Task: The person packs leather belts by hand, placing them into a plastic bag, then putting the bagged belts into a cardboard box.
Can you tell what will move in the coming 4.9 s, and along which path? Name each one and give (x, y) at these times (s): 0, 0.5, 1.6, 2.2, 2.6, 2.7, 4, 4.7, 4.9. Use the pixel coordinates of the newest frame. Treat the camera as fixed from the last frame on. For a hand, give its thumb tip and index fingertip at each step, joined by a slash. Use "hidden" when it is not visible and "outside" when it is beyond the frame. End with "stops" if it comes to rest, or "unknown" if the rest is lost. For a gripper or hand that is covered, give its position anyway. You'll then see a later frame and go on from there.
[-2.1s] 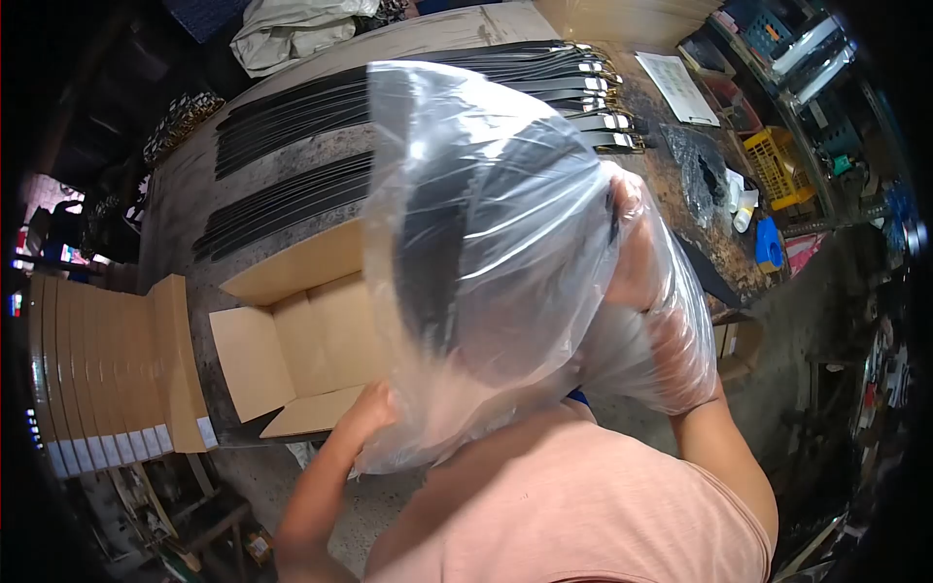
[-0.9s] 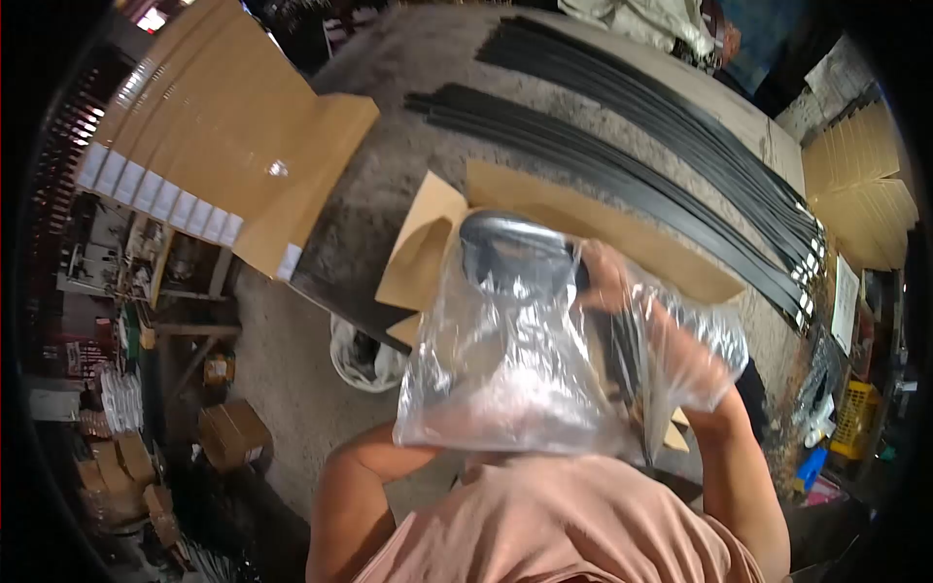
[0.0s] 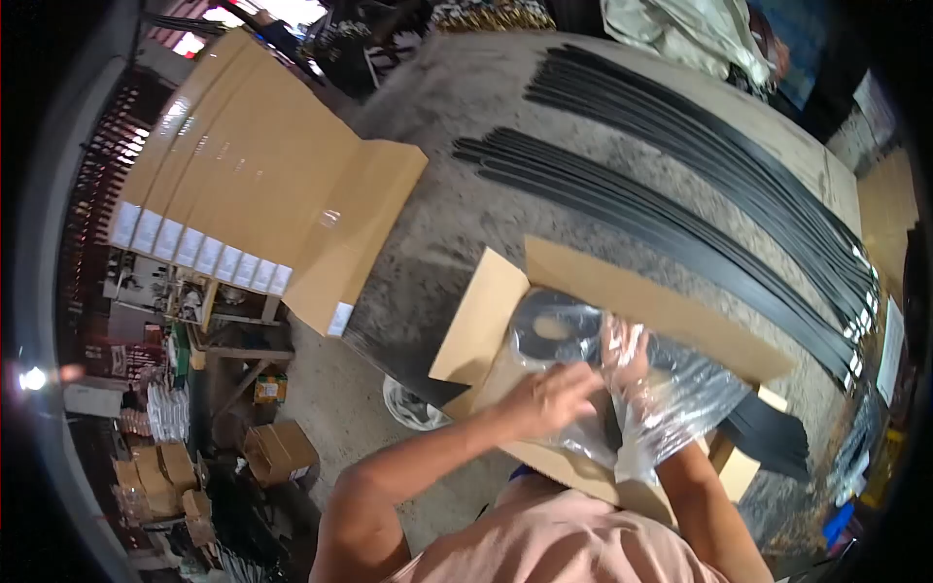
bundle of black leather belts: (620, 364) (628, 363) (642, 385) (640, 386) (637, 387) (636, 387) (653, 392) (639, 392) (641, 392)
clear plastic bag: (620, 379) (605, 385) (613, 393) (616, 386) (625, 393) stops
left hand: (578, 414)/(592, 379) (520, 353)/(529, 349) (645, 401)/(647, 385) (630, 450)/(664, 399) (637, 459)/(671, 404) (640, 457)/(673, 402) (660, 448)/(672, 402) stops
right hand: (586, 365)/(610, 312) (617, 414)/(614, 382) (650, 451)/(647, 446) (653, 454)/(652, 448) (675, 471)/(671, 467) (675, 476)/(670, 477) (739, 440)/(768, 398) (735, 399)/(736, 396) (749, 407)/(750, 406)

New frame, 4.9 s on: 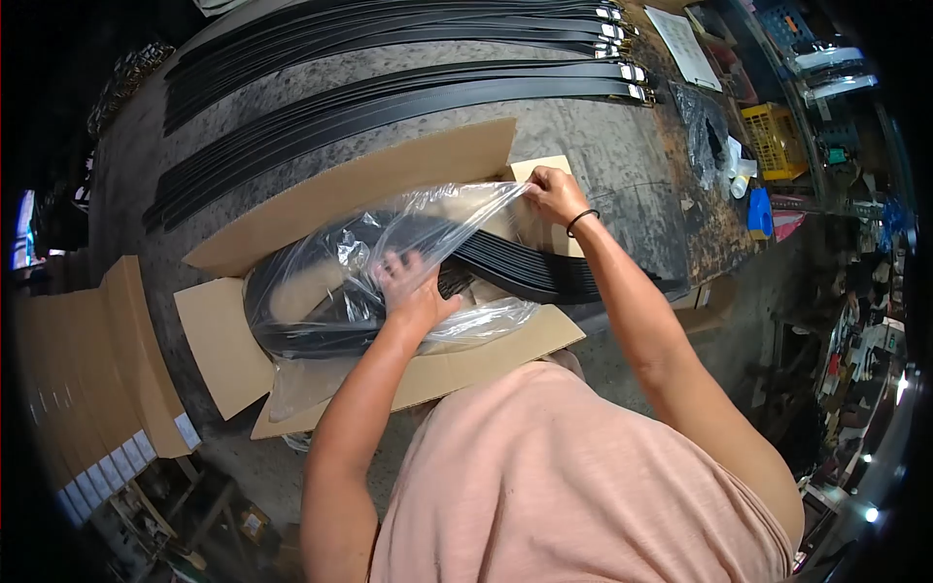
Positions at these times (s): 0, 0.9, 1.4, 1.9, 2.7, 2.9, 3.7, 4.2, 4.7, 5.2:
bundle of black leather belts: (391, 274) (399, 274) (401, 267) (392, 274) (372, 288) (374, 297) (414, 286) (411, 285) (397, 279) (401, 285)
clear plastic bag: (379, 284) (387, 283) (391, 278) (385, 280) (363, 282) (358, 304) (416, 309) (444, 305) (374, 285) (387, 287)
left hand: (456, 299)/(429, 261) (461, 300)/(432, 257) (466, 276)/(435, 250) (456, 215)/(431, 232) (452, 239)/(435, 239) (432, 278)/(414, 257) (375, 291)/(384, 297) (465, 182)/(463, 189) (432, 260)/(428, 254) (429, 332)/(425, 263)
right hand: (522, 192)/(526, 189) (583, 307)/(570, 254) (603, 254)/(592, 228) (627, 301)/(618, 249) (493, 339)/(443, 310) (494, 331)/(453, 306) (463, 298)/(454, 253) (478, 324)/(432, 318) (463, 312)/(436, 307) (477, 315)/(441, 321)

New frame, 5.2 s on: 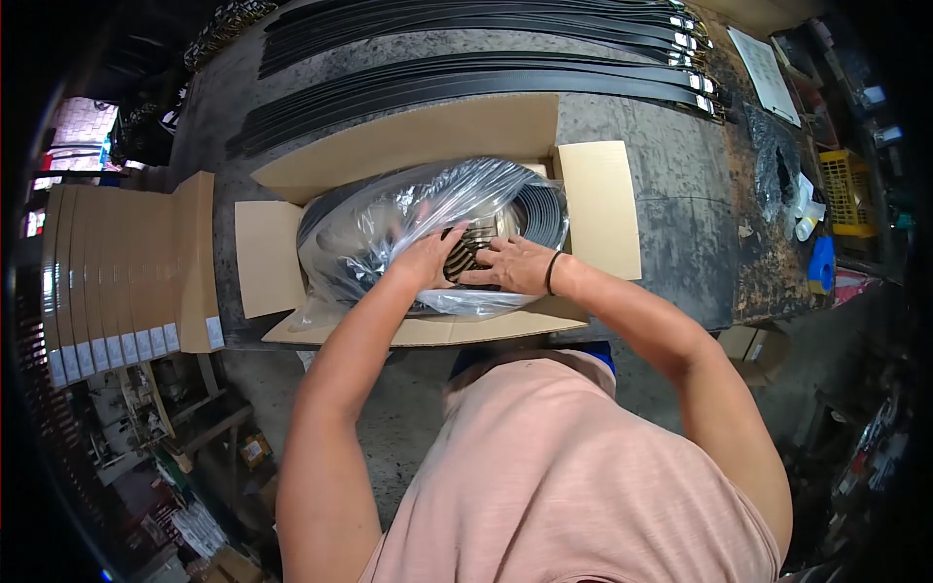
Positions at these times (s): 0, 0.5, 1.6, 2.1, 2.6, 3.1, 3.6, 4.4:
left hand: (452, 289)/(463, 225) (467, 274)/(472, 227) (528, 264)/(535, 219) (532, 266)/(550, 232) (482, 241)/(477, 216) (422, 213)/(407, 201) (452, 197)/(436, 187) (451, 266)/(455, 260)
right hand: (497, 280)/(462, 278) (499, 286)/(471, 262) (535, 212)/(570, 242) (580, 229)/(586, 235) (541, 221)/(541, 223) (514, 179)/(506, 155) (478, 224)/(477, 198) (505, 259)/(505, 259)

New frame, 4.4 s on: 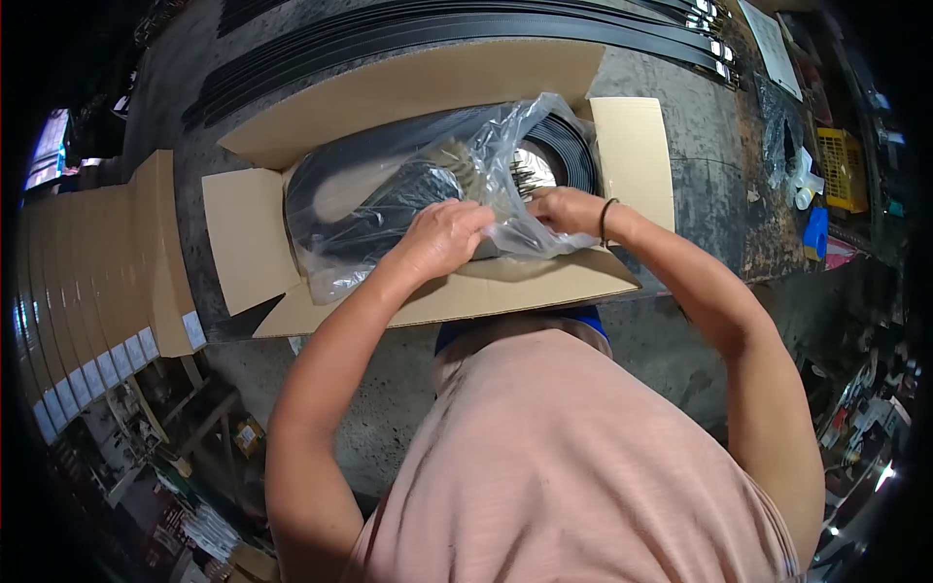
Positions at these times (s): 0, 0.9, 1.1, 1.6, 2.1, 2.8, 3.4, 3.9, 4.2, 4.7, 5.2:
bundle of black leather belts: (442, 187) (437, 186) (437, 190) (422, 190) (428, 183) (434, 182) (434, 182) (434, 182) (432, 176) (430, 186) (432, 185)
clear plastic bag: (442, 197) (431, 208) (431, 200) (431, 208) (439, 202) (461, 187) (435, 177) (441, 198) (435, 185) (429, 196) (435, 193)
left hand: (479, 231)/(484, 224) (419, 208)/(419, 200) (340, 203)/(349, 191) (307, 250)/(323, 223) (309, 211)/(314, 193) (492, 183)/(471, 148) (525, 143)/(522, 130) (517, 247)/(512, 219) (453, 171)/(436, 143) (451, 182)/(432, 153) (507, 255)/(508, 208)
right hand: (535, 220)/(532, 219) (536, 239)/(520, 218) (550, 239)/(534, 217) (565, 240)/(552, 201) (568, 231)/(555, 197) (575, 159)/(573, 147) (533, 172)/(518, 191) (580, 174)/(584, 170) (533, 215)/(519, 191) (481, 184)/(467, 154) (545, 266)/(542, 236)

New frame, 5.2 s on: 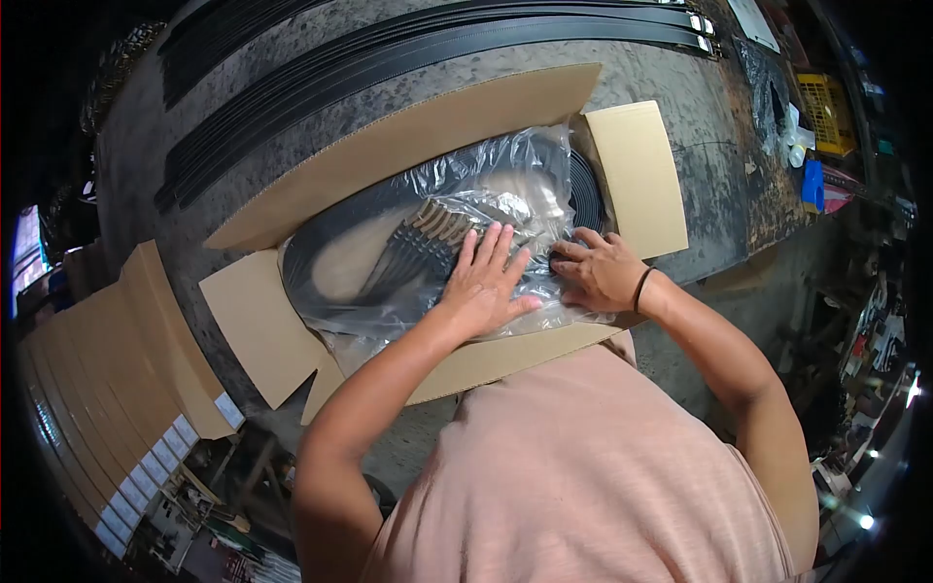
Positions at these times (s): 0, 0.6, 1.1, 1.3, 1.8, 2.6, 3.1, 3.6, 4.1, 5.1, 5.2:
clear plastic bag: (445, 245) (445, 241) (449, 241) (449, 240) (450, 241) (527, 226) (530, 232) (534, 226) (538, 220) (466, 283) (453, 293)
small white paper label: (792, 115) (792, 115) (792, 115) (792, 115) (792, 115) (792, 115) (792, 115) (794, 105) (796, 95) (449, 244) (430, 251)
left hand: (531, 296)/(522, 246) (431, 220)/(425, 210) (458, 231)/(441, 210) (463, 236)/(445, 211) (484, 249)/(465, 215) (527, 261)/(521, 249) (528, 288)/(491, 279) unknown
right hand: (569, 298)/(560, 266) (581, 285)/(571, 267) (579, 287)/(571, 267) (578, 285)/(571, 266) (581, 276)/(571, 265) (773, 197)/(770, 192) (814, 123)/(811, 118) unknown

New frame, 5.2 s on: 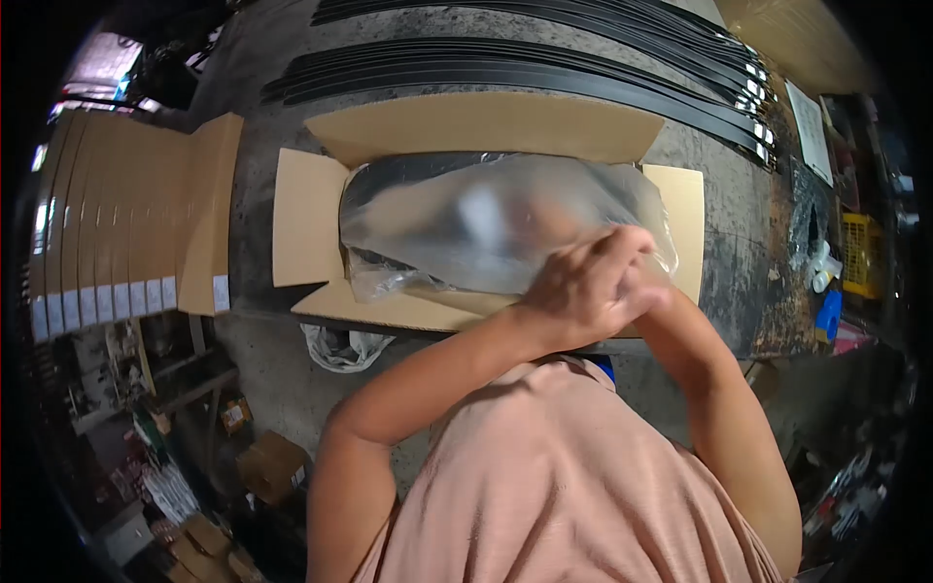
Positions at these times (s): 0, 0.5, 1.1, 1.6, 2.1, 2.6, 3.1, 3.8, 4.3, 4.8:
clear plastic bag: (496, 226) (517, 215) (535, 214) (496, 211) (469, 214) (462, 218) (462, 218) hidden hidden hidden
long cardboard box with flaps: (491, 219) (491, 219) (504, 220) (481, 219) (462, 219) (460, 226) (483, 215) (487, 229) (551, 246) (624, 261)
left hand: (645, 275)/(633, 238) (582, 220)/(588, 208) (615, 223)/(619, 158) (610, 277)/(618, 224) (432, 304)/(436, 273) (350, 259)/(338, 233) (373, 288)/(361, 255) (334, 203)/(330, 192) (415, 236)/(394, 217) (566, 279)/(520, 256)
right hand: (543, 212)/(543, 204) (695, 285)/(699, 277) (677, 282)/(685, 263) (625, 293)/(645, 245) (595, 316)/(610, 262) (576, 321)/(606, 270) (596, 302)/(594, 270) (550, 251)/(570, 211) (637, 286)/(654, 246) (641, 325)/(654, 277)

